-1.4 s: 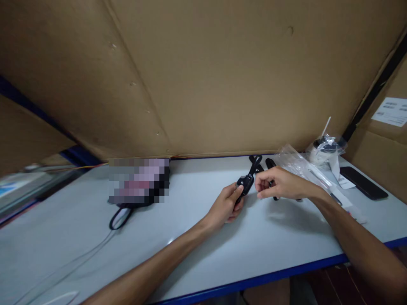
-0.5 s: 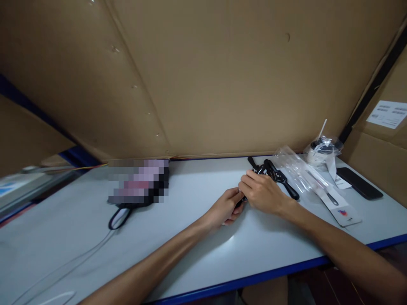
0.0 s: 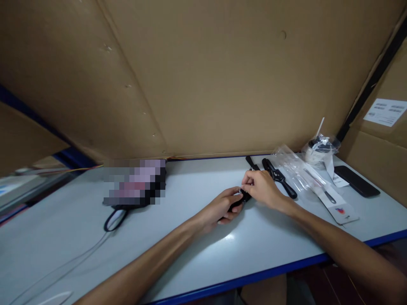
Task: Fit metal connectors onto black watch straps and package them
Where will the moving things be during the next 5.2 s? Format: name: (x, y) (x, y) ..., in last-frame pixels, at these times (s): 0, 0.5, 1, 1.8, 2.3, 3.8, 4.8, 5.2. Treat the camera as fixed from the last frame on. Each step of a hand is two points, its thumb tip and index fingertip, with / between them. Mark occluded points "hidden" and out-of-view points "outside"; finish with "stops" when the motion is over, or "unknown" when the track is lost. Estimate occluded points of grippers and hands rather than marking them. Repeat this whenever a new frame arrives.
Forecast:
left hand: (245, 195)/(245, 196) (241, 194)/(240, 193) (241, 196)/(242, 197) (241, 196)/(241, 197) (241, 196)/(243, 197) (240, 196)/(247, 192) (244, 195)/(247, 185) (247, 192)/(248, 183)
right hand: (243, 186)/(243, 188) (244, 183)/(238, 184) (240, 189)/(240, 193) (240, 189)/(243, 197) (241, 185)/(247, 195) (242, 184)/(249, 195) (247, 179)/(255, 192) (247, 175)/(253, 189)

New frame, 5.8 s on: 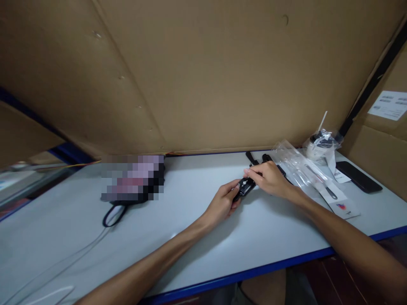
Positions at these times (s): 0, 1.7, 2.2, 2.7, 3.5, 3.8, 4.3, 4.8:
black strap with metal connector: (246, 186) (228, 169) (210, 166) (213, 170) (208, 175) stops
black strap with metal connector: (282, 173) (282, 173) (282, 173) (282, 173) (282, 173) (282, 173) (251, 175) (265, 148)
clear plastic blister tray: (293, 164) (293, 164) (297, 161) (283, 163) (238, 170) (200, 158) (200, 163) (206, 159)
left hand: (247, 185)/(249, 189) (228, 176)/(230, 170) (206, 172)/(204, 163) (210, 172)/(205, 174) (232, 166)/(241, 162) (208, 157)/(215, 148) (198, 152)/(209, 148) (199, 153)/(211, 149)
right hand: (245, 169)/(251, 184) (267, 151)/(270, 162) (292, 163)/(291, 159) unknown

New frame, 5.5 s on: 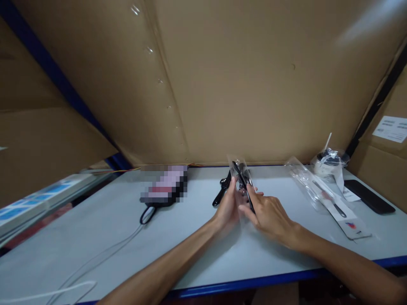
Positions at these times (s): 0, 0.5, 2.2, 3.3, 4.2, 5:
black strap with metal connector: (244, 184) (247, 184) hidden (212, 182) (209, 183) (206, 183)
clear plastic blister tray: (242, 186) (235, 193) hidden (222, 177) (219, 177) (217, 178)
white printed backing card: (336, 207) (336, 207) (318, 202) (259, 257) (247, 264) (247, 263)
right hand: (243, 207)/(245, 190) (256, 184)/(259, 192) (333, 228)/(339, 211) outside/(277, 271) outside/(261, 286) outside/(262, 287)

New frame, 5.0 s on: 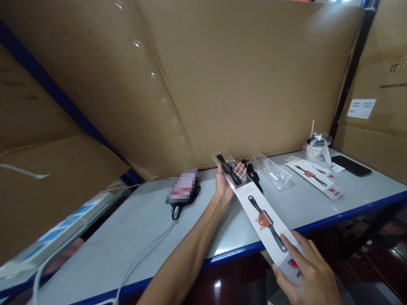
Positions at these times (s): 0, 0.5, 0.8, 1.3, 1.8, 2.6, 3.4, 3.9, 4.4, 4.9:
black strap with metal connector: (228, 169) (227, 168) (227, 168) (233, 167) (237, 168) hidden hidden hidden hidden hidden
clear plastic blister tray: (228, 170) (228, 170) (227, 170) (233, 169) (239, 170) hidden hidden hidden hidden hidden
clear plastic blister tray: (272, 171) (272, 171) (272, 171) (272, 171) (272, 171) (272, 171) (272, 171) (272, 171) (282, 163) (244, 173)
white printed backing card: (267, 222) (266, 220) (265, 219) (263, 211) (250, 189) (236, 170) (220, 177) (219, 178) stops
left hand: (219, 164)/(230, 164) (218, 163)/(230, 161) (219, 164)/(231, 161) (227, 163)/(238, 164) (232, 168)/(250, 167) (238, 164)/(241, 165) (221, 174)/(216, 176) (230, 167)/(225, 161) (245, 167)/(246, 161) (236, 160)/(246, 160)
right hand: (282, 259)/(281, 235) (280, 257)/(280, 232) (281, 257)/(280, 232) (273, 244)/(274, 224) (258, 204)/(256, 193) (264, 187)/(263, 173) (322, 192)/(316, 192) (286, 170)/(285, 172) (300, 162)/(299, 163) (255, 186)/(255, 192)

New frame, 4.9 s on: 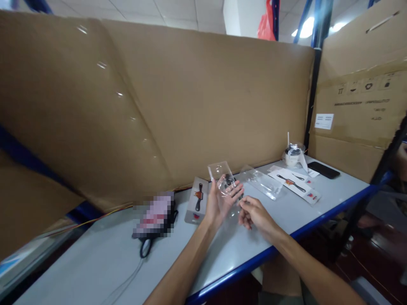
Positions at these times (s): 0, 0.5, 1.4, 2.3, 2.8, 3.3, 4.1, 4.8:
black strap with metal connector: (239, 192) (239, 192) (239, 188) (231, 193) (226, 196) (222, 195) (218, 194) (218, 193)
clear plastic blister tray: (226, 190) (206, 185) (206, 186) (226, 194) (227, 200) (223, 197) (218, 197) (218, 195)
white printed backing card: (293, 184) (293, 184) (293, 184) (293, 184) (293, 184) (295, 184) (274, 236) (263, 268)
left hand: (216, 176)/(228, 175) (191, 176)/(212, 169) (192, 178)/(212, 174) (219, 180)/(230, 182) (218, 185)/(231, 182) (212, 188)/(228, 181) (205, 187)/(219, 181) (204, 187)/(219, 180)
right hand: (237, 202)/(238, 208) (305, 210)/(301, 214) (245, 200)/(244, 200) unknown

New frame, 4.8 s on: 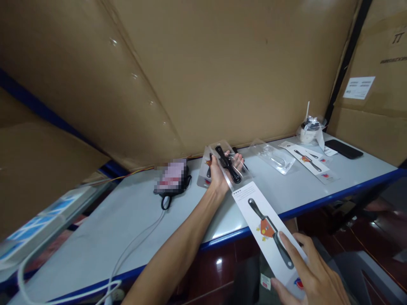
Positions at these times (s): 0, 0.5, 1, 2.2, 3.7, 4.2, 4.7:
white printed backing card: (269, 232) (272, 230) (273, 229) (270, 221) (235, 166) (220, 157) hidden
left hand: (213, 156)/(228, 150) (215, 155)/(231, 151) (217, 155)/(230, 150) (219, 156)/(234, 154) (229, 154)/(238, 156) (227, 158)/(224, 148) unknown
right hand: (282, 271)/(281, 232) (289, 266)/(282, 231) (291, 261)/(286, 231) (280, 250)/(279, 223) (242, 169)/(237, 168) (250, 149)/(247, 152) (222, 183)/(222, 173)

